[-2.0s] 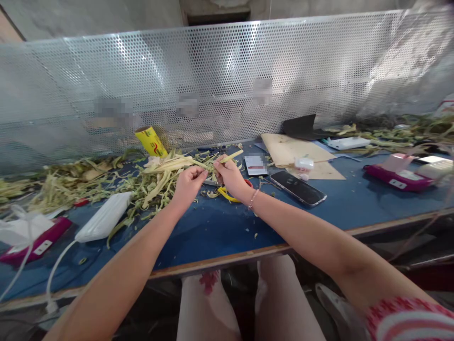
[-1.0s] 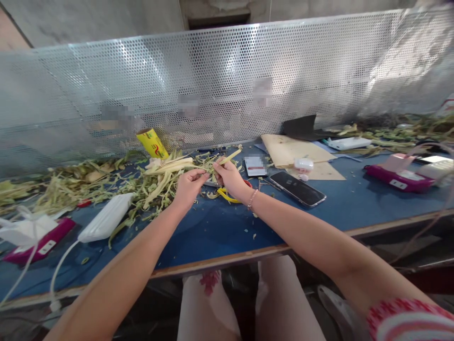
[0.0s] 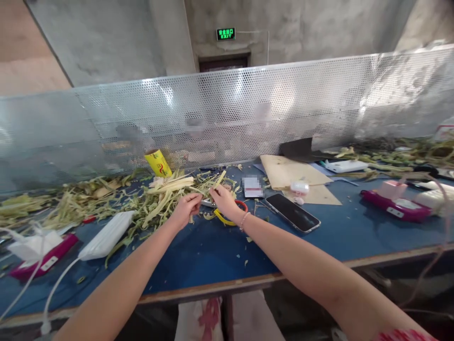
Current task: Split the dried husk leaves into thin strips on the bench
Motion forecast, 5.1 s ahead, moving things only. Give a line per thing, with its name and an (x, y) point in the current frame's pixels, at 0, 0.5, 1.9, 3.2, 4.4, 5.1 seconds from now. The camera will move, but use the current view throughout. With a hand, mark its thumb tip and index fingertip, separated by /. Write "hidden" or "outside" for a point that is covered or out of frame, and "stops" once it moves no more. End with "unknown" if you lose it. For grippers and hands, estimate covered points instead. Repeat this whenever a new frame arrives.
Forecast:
pale dried husk strip: (211, 190) (202, 189) (203, 192) (207, 190) stops
left hand: (206, 197)/(201, 202) (194, 189)/(191, 196) (195, 187)/(196, 191) (195, 188)/(197, 191) (208, 196)/(209, 198) (203, 193)/(198, 198)

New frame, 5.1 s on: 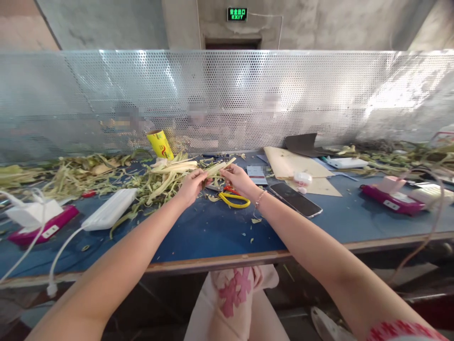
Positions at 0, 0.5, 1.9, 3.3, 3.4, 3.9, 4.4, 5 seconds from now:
pale dried husk strip: (215, 170) (210, 166) (225, 165) (216, 175) (216, 178) (209, 176) (212, 173) (212, 171)
left hand: (210, 173)/(203, 179) (205, 173)/(203, 174) (218, 180)/(218, 176) (212, 178)/(207, 182) (212, 179)/(205, 183) (205, 176)/(199, 180) (210, 183)/(202, 187) (212, 179)/(202, 187)
right hand: (218, 171)/(223, 171) (218, 179)/(217, 172) (223, 162)/(223, 164) (215, 178)/(210, 178) (214, 179)/(210, 180) (213, 182)/(211, 177) (214, 177)/(216, 184) (217, 169)/(215, 170)

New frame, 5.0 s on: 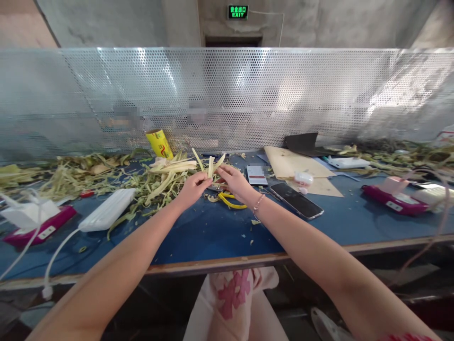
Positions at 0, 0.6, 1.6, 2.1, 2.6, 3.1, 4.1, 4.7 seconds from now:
pale dried husk strip: (211, 171) (211, 176) (211, 176) (211, 174) (215, 175) (215, 181) (215, 178) (211, 177)
left hand: (212, 179)/(202, 187) (212, 184)/(205, 191) (219, 188)/(208, 193) (214, 176)/(210, 184) (218, 178)/(206, 191) (214, 181)/(213, 189) (208, 181)/(207, 178) (207, 176)/(207, 173)
right hand: (217, 169)/(215, 170) (216, 172)/(211, 173) (212, 177)/(214, 177) (212, 176)/(214, 174) (217, 167)/(214, 169) (216, 172)/(217, 180) (217, 172)/(222, 172) (217, 172)/(217, 174)

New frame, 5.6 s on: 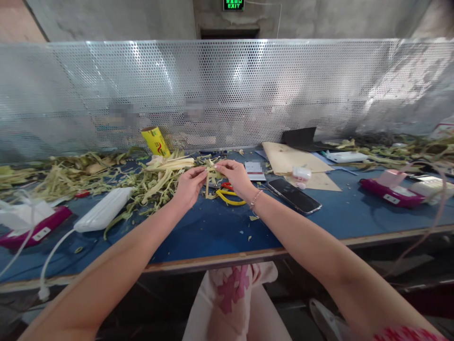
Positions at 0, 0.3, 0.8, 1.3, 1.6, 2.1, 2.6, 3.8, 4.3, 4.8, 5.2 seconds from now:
pale dried husk strip: (210, 170) (209, 171) (209, 171) (204, 176) (205, 174) (212, 168) (210, 172) (198, 178) (201, 178) (201, 173) (203, 174)
left hand: (209, 172)/(205, 170) (210, 172)/(206, 170) (209, 171)/(203, 174) (204, 172)/(200, 176) (202, 169)/(198, 173) (204, 171)/(201, 173) (199, 170)/(198, 172) (186, 168)/(187, 172) (187, 164)/(187, 169) (189, 162)/(187, 169) (194, 168)/(193, 171)
right hand: (214, 167)/(214, 168) (212, 170)/(212, 170) (214, 170)/(214, 172) (209, 174)/(208, 180) (208, 174)/(212, 180) (220, 161)/(226, 165) (215, 169)/(221, 176) (200, 178)/(201, 185) (203, 173)/(203, 180) (207, 171)/(210, 177) (205, 179)/(214, 185)

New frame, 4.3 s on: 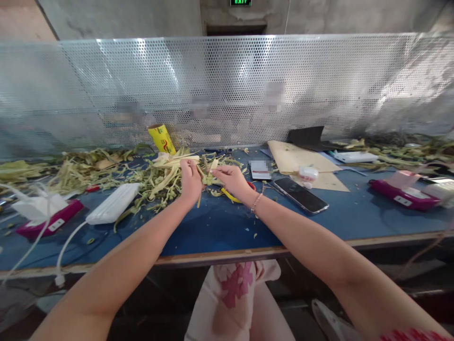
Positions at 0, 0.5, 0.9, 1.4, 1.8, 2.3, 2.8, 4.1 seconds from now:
pale dried husk strip: (207, 174) (207, 170) (209, 171) (213, 175) (211, 176) (210, 170) (213, 165) (210, 166)
left hand: (193, 160)/(193, 165) (196, 159)/(193, 166) (200, 164)/(199, 168) (212, 169)/(214, 173) (215, 177)/(213, 177) (202, 165)/(201, 170) stops
right hand: (209, 170)/(209, 177) (213, 168)/(216, 174) (211, 176)/(220, 182) (215, 169)/(223, 177) (213, 172)/(220, 180) (211, 168)/(219, 178) (218, 160)/(219, 170) (216, 164)/(217, 171)

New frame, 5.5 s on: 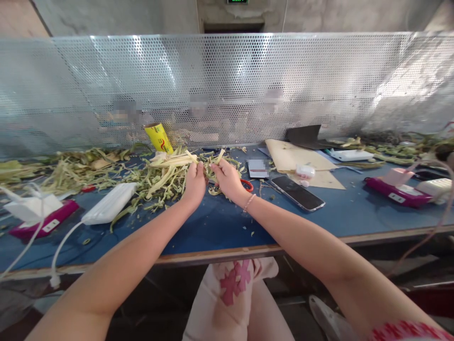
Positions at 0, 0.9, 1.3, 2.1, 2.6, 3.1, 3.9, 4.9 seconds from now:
pale dried husk strip: (209, 165) (210, 166) (212, 164) (215, 165) (215, 166) (215, 172) (210, 164) (218, 171)
right hand: (211, 166)/(211, 170) (216, 162)/(215, 167) (218, 161)/(220, 167) (220, 164)/(224, 170) (216, 164)/(217, 168) (216, 168)/(219, 170) (220, 166)/(228, 143) (217, 166)/(220, 174)

